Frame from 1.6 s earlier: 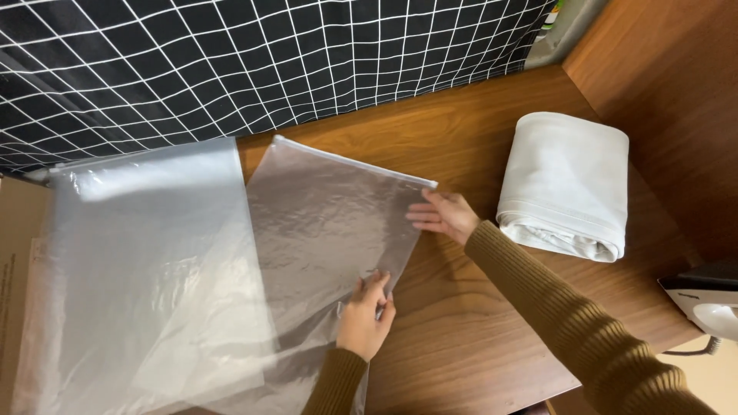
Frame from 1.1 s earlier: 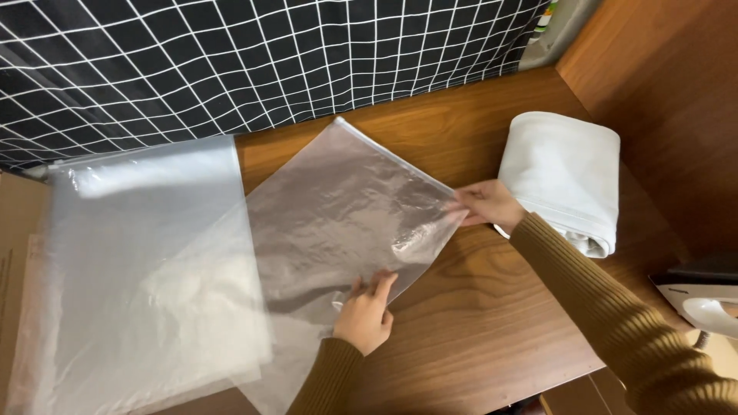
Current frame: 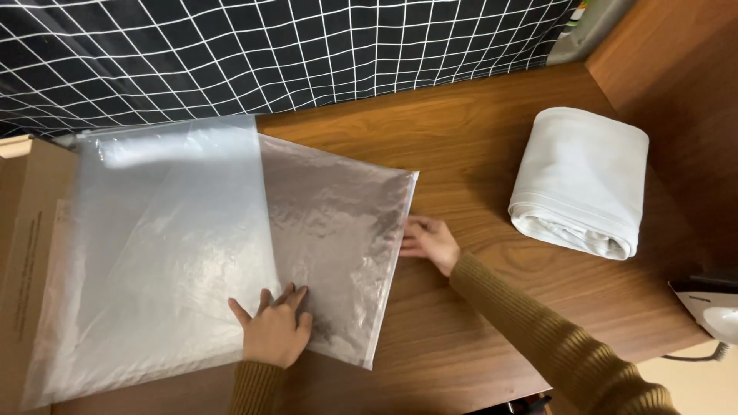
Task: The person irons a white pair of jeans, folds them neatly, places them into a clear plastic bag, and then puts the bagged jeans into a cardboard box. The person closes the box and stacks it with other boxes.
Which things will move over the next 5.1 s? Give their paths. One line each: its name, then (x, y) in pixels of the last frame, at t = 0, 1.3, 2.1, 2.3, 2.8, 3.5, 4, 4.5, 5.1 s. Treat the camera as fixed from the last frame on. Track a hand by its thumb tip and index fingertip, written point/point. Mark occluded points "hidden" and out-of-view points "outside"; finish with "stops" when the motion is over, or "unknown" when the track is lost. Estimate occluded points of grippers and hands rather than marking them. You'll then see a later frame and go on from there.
clear plastic zip bag: (283, 242) (302, 221) (306, 213) (309, 201) (313, 193) (295, 215) (294, 221) (298, 222) (300, 218)
left hand: (305, 314)/(304, 290) (400, 149)/(396, 151) (403, 136)/(395, 141) (400, 125)/(393, 131) (415, 132)/(395, 130) (410, 201)/(399, 207) (410, 199)/(401, 204) (407, 198)/(402, 206) (393, 189)/(384, 178)
right hand: (406, 223)/(399, 220) (404, 144)/(401, 149) (414, 168)/(408, 171) (419, 189)/(414, 190) (420, 204)/(416, 208) (419, 218)/(418, 223) (432, 263)/(427, 266) (432, 291)/(441, 301) (422, 228)/(421, 228)

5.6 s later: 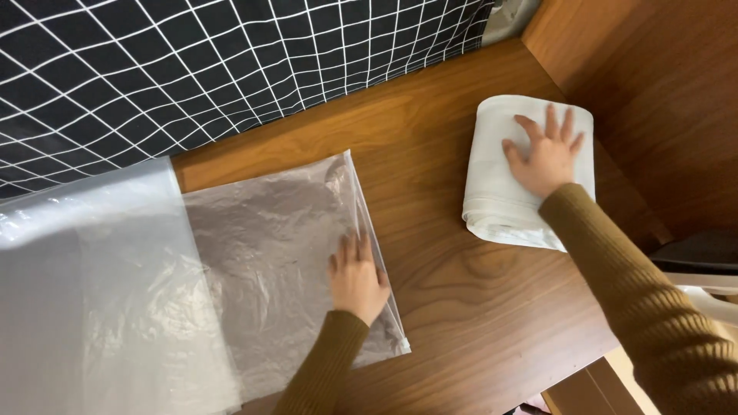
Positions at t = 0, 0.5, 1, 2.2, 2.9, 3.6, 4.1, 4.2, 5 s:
clear plastic zip bag: (236, 286) (237, 282) (234, 282) (249, 292) (253, 286) stops
folded white jeans: (529, 172) (506, 209) (473, 274) (477, 278) (447, 258) (430, 255) (427, 260) (427, 261) (422, 257)
left hand: (379, 274)/(364, 229) (373, 272)/(365, 236) (381, 294)/(376, 249) (387, 336)/(361, 296) (386, 351)/(379, 312) (388, 350)/(374, 340) (376, 350)/(379, 355) (379, 351)/(380, 356) (371, 388)/(346, 397)
right hand: (506, 147)/(518, 120) (475, 191)/(474, 160) (418, 215)/(412, 191) (424, 229)/(417, 222) (391, 209)/(386, 195) (388, 192)/(395, 200) (387, 196)/(396, 205) (386, 196)/(399, 205) (454, 144)/(455, 136)

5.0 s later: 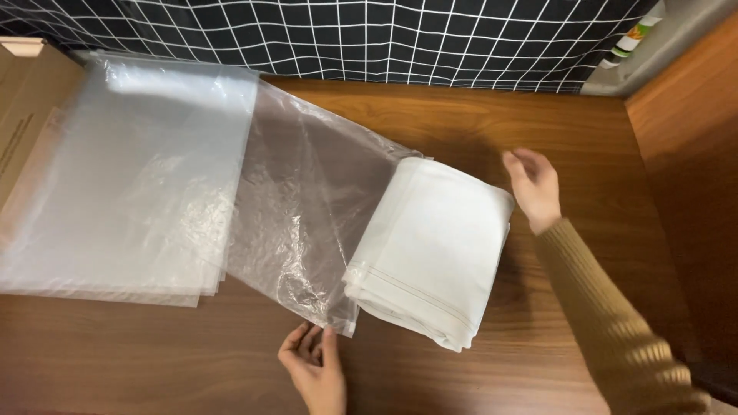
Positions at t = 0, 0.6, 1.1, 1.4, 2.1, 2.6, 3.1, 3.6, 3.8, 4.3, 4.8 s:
clear plastic zip bag: (274, 196) (283, 197) (281, 197) (281, 199) (281, 197) (273, 208) (248, 234) (263, 225) (265, 212) (285, 182) (289, 171)
folded white jeans: (429, 250) (430, 246) (425, 239) (427, 239) (418, 247) (409, 241) (403, 236) (396, 239) (396, 243) (396, 245) (389, 242)
left hand: (327, 334)/(302, 332) (321, 289)/(340, 284) (332, 291)/(342, 293) (330, 287)/(346, 278) (340, 279)/(340, 270) (359, 282)/(362, 271) (374, 305)/(386, 294) (355, 145)/(355, 142) (378, 120)/(366, 131) (389, 117)/(386, 127) (439, 127)/(427, 134)
right hand: (508, 155)/(513, 151) (503, 228)/(486, 231) (483, 239)/(468, 231) (483, 232)/(467, 226) (462, 251)/(446, 237) (448, 248)/(436, 237) (443, 230)/(427, 222) (442, 221)/(445, 222) (446, 220)/(448, 210) (452, 219)/(448, 209) (442, 208)/(438, 206)

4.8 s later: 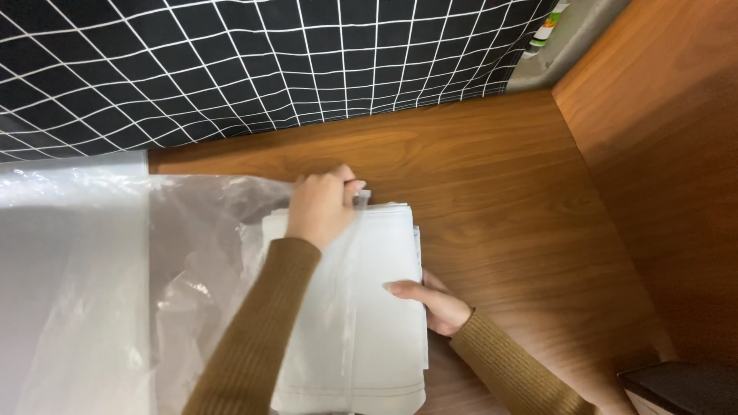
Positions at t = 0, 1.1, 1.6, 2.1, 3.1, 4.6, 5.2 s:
clear plastic zip bag: (196, 288) (211, 293) (211, 279) (204, 296) (206, 287) (214, 290) (208, 292)
folded white jeans: (344, 309) (347, 293) (340, 295) (323, 298) (321, 299) (318, 299) (309, 293)
left hand: (362, 185)/(351, 192) (385, 307)/(369, 310) (288, 411)/outside (328, 414)/outside (352, 274)/(359, 230) (310, 414)/outside outside
right hand: (385, 281)/(384, 263) (398, 281)/(384, 274) (393, 280)/(381, 270) (377, 291)/(365, 274) (367, 294)/(358, 278) (362, 298)/(354, 275) (351, 294)/(344, 272)

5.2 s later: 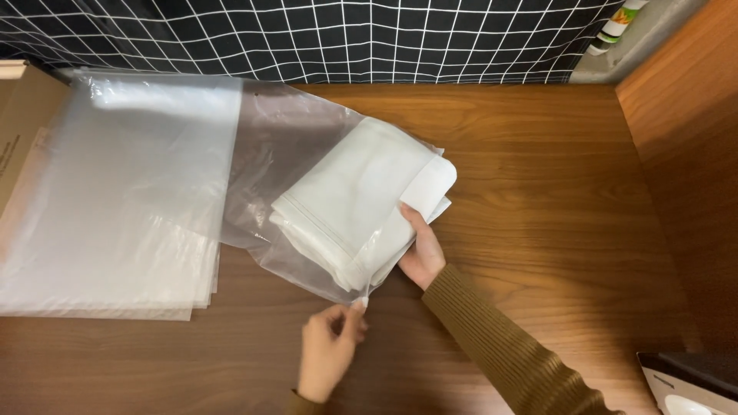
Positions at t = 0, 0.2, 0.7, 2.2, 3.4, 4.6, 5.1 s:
clear plastic zip bag: (286, 179) (286, 175) (292, 179) (313, 207) (307, 205) (317, 221) (302, 213)
folded white jeans: (363, 202) (363, 200) (365, 204) (338, 201) (304, 200) (257, 171) (241, 158)
left hand: (361, 303)/(364, 333) (371, 245)/(355, 241) (418, 186)/(413, 165) (317, 319)/(317, 345) (404, 282)/(428, 238) (269, 304)/(276, 313) (267, 299)/(275, 309)
right hand: (401, 204)/(394, 196) (399, 205)/(389, 196) (408, 205)/(395, 202) (371, 208)/(365, 201) (344, 205)/(324, 225) (281, 185)/(285, 172) (256, 173)/(260, 159)

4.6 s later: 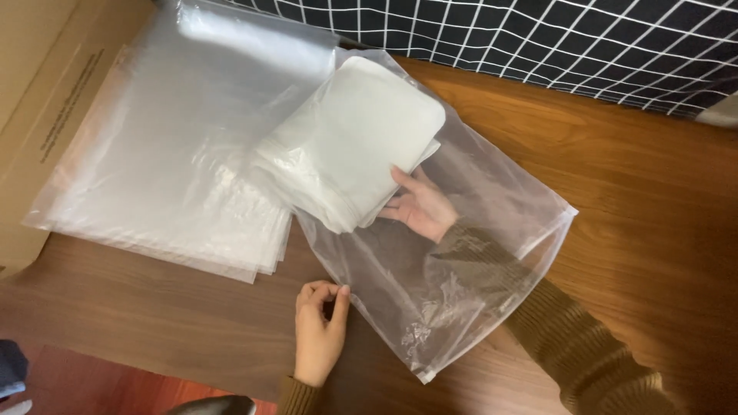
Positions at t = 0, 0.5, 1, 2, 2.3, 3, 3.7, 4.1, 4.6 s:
clear plastic zip bag: (409, 213) (398, 202) (396, 198) (403, 210) (400, 212) (393, 217) (396, 218) (393, 232) (377, 255)
folded white jeans: (348, 143) (334, 126) (333, 127) (333, 127) (333, 127) (333, 127) (333, 127) (338, 139) (343, 148)
left hand: (346, 290)/(347, 298) (347, 285)/(350, 295) (416, 337)/(410, 351) (424, 372)/(427, 385) (419, 378)/(418, 389) (401, 383)/(397, 400) (412, 367)/(396, 346) (380, 394)/(376, 374) (259, 273)/(263, 271)
right hand: (392, 170)/(388, 153) (366, 150)/(363, 134) (431, 217)/(412, 215) (430, 369)/(425, 373) (448, 341)/(444, 347) (528, 249)/(524, 255) (536, 247)/(523, 244) (548, 237)/(534, 237) (478, 186)/(456, 190)

